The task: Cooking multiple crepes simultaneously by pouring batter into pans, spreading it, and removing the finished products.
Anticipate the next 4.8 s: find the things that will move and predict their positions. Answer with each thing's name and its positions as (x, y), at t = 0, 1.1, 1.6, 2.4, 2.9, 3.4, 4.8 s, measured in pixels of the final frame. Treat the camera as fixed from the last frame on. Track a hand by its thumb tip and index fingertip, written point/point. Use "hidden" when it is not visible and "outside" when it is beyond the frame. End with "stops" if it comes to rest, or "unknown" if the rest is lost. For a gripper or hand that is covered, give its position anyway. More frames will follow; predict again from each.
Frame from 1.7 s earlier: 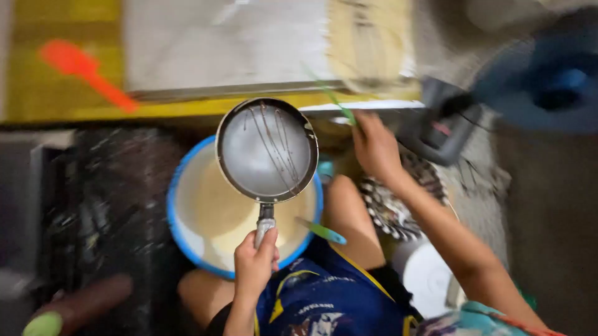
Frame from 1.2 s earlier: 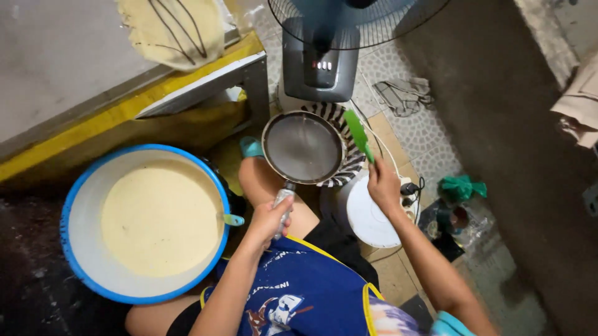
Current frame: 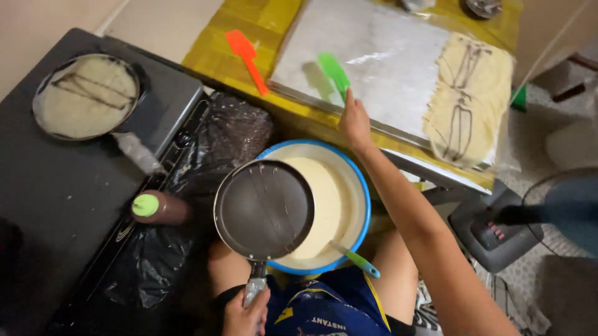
small frying pan with wrapped handle: (264, 209) (280, 200) (274, 185) (287, 167) (323, 205) (317, 201) (299, 207)
metal ladle with green handle: (350, 256) (364, 218) (321, 201) (318, 209) (349, 197) (359, 189) (351, 255)
left hand: (268, 291)/(268, 296) (254, 259)/(236, 266) (258, 236)/(261, 249) (286, 233)/(291, 242) (297, 261)/(292, 272) (292, 268)/(287, 278) (289, 271)/(283, 283)
right hand: (347, 114)/(349, 88) (411, 232)/(406, 218) (373, 229)/(367, 207) (369, 246)/(363, 222) (381, 235)/(382, 214) (388, 230)/(394, 211) (212, 183)/(214, 168)

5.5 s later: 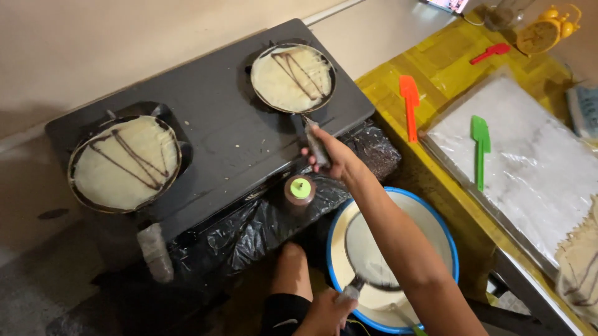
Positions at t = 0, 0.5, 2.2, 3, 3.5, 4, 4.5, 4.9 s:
small frying pan with wrapped handle: (376, 248) (291, 77) hidden (292, 82) stops
small frying pan with wrapped handle: (292, 78) (484, 104) outside outside (562, 205) (371, 160) (324, 171) (224, 154)
small frying pan with wrapped handle: (125, 163) (125, 163) (125, 163) (125, 163) (125, 163) (126, 168) (110, 165) (161, 252)
left hand: (356, 297)/(347, 312) (317, 126)/(321, 140) (350, 300)/(358, 322) (382, 307)/(387, 327) (335, 286)/(334, 280) (173, 233)/(172, 234) (168, 214)/(182, 225) (169, 286)/(206, 282)
right hand: (312, 126)/(302, 138) (519, 213)/(481, 189) outside outside (581, 294)/(556, 276) (426, 283)/(398, 261) (379, 282)/(358, 261) (266, 229)/(252, 229)

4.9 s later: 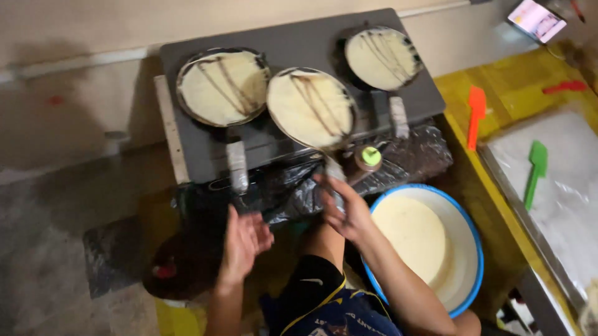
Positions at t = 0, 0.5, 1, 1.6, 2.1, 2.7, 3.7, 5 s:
metal ladle with green handle: (435, 327) (435, 327) (431, 308) (439, 249) (390, 254) (417, 284) (449, 279) (435, 267)
left hand: (233, 210)/(260, 218) (310, 266)/(311, 265) (361, 238)/(353, 219) (359, 239)/(353, 228) (361, 241)/(356, 226) (366, 248)/(356, 221) stops
right hand: (334, 181)/(319, 180) (338, 189)/(330, 187) (432, 312)/(442, 322) (434, 282)/(439, 267) (388, 292)/(393, 271) (423, 328)/(426, 304) (450, 318)/(455, 299) (427, 302)/(434, 285)

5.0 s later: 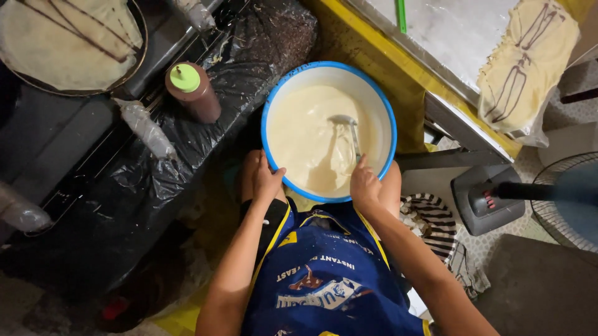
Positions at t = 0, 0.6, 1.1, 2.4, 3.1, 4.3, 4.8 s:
metal ladle with green handle: (355, 140) (309, 141) (341, 181) (319, 120) (336, 173) (357, 120) (365, 163)
right hand: (364, 172)/(364, 155) (329, 169)/(325, 151) (377, 205)/(361, 190) (336, 148)/(334, 130) (360, 200)/(352, 184) (376, 154)/(370, 134) (385, 191)/(384, 182)

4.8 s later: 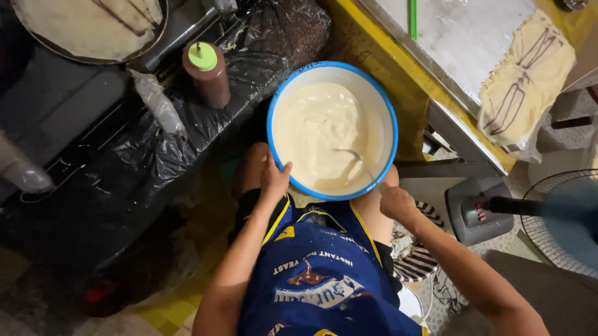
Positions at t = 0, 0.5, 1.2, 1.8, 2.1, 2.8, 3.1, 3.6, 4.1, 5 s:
small frying pan with wrapped handle: (90, 21) (90, 21) (90, 21) (85, 13) (25, 2) outside outside stops
small frying pan with wrapped handle: (22, 168) (22, 168) outside outside outside outside (89, 51) (550, 70) (551, 56) (163, 99)
metal ladle with green handle: (367, 170) (364, 184) (354, 194) hidden hidden (365, 201) stops
left hand: (291, 164)/(270, 151) (88, 155)/outside (11, 138)/(27, 154) outside/(14, 335) outside (52, 293)/(80, 279) (195, 228)/(195, 222) (343, 176)/(332, 186) unknown
right hand: (384, 199)/(384, 191) (373, 188)/(378, 198) (365, 205)/(372, 215) (150, 99)/(159, 115) (108, 106)/(130, 116) (58, 130)/(73, 101) (198, 225)/(175, 196) (487, 140)/(484, 144) (527, 124)/(553, 105) (262, 115)/(269, 112)

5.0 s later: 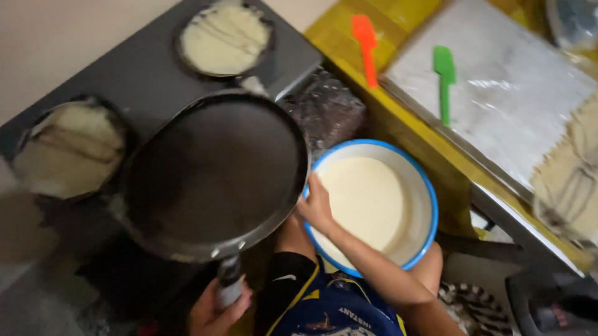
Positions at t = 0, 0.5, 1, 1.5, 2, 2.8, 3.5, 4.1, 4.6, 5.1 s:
small frying pan with wrapped handle: (215, 175) (238, 195) (374, 220) (267, 178) (196, 189) (348, 201) (331, 173) (367, 178) (384, 219) (370, 209)
metal ladle with green handle: (398, 278) (398, 278) (398, 278) (398, 278) (408, 269) (428, 252) (407, 212) (398, 235) (419, 225) (449, 229)
chocolate squeeze bottle with green cap: hidden (310, 194) (427, 271) (360, 199) (307, 188) (239, 173) stops
left hand: (250, 290)/(244, 278) (246, 285)/(240, 298) (343, 281)/(327, 288) (266, 272)/(266, 279) (227, 304)/(226, 303) (308, 245)/(292, 240) (307, 221)/(305, 233) (344, 234)/(342, 249) (349, 266)/(328, 278) (335, 263)/(321, 272)
right hand: (295, 188)/(301, 186) (297, 203)/(315, 164) (408, 281)/(414, 240) (347, 198)/(359, 169) (299, 220)/(304, 185) (479, 273)/(469, 263) (449, 241)/(441, 223) (449, 272)/(438, 252) (445, 264)/(449, 244) (468, 271)/(480, 253)

